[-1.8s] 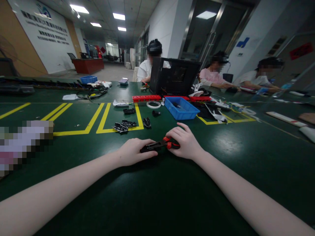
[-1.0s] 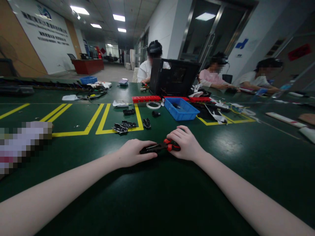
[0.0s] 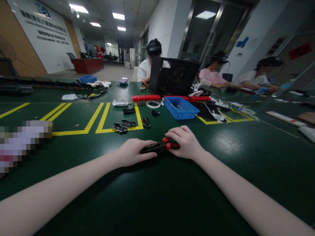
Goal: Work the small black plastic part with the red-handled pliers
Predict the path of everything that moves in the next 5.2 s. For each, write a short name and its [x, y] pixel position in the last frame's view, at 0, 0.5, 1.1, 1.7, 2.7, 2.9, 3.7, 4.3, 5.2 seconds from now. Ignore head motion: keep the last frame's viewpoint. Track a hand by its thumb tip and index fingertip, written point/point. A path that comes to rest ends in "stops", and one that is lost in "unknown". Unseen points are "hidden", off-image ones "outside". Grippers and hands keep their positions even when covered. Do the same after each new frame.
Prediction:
small black plastic part: [147, 149] [147, 149] [147, 149] [146, 147] [147, 148] [146, 146] [144, 141] [143, 139] [145, 145]
left hand: [156, 155]/[159, 145] [156, 154]/[159, 142] [156, 154]/[158, 145] [156, 152]/[158, 145] [153, 154]/[159, 141] [154, 153]/[159, 140] [149, 143]/[148, 137] [148, 142]/[147, 134] [146, 150]/[154, 138]

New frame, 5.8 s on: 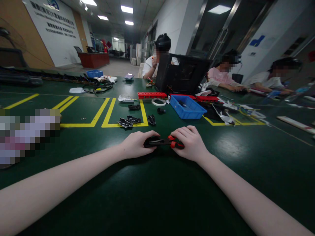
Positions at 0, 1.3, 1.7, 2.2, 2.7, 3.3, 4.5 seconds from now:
left hand: [154, 148]/[160, 137] [159, 148]/[155, 141] [157, 150]/[158, 141] [157, 150]/[159, 141] [158, 151]/[159, 141] [161, 150]/[158, 142] [161, 150]/[159, 144]

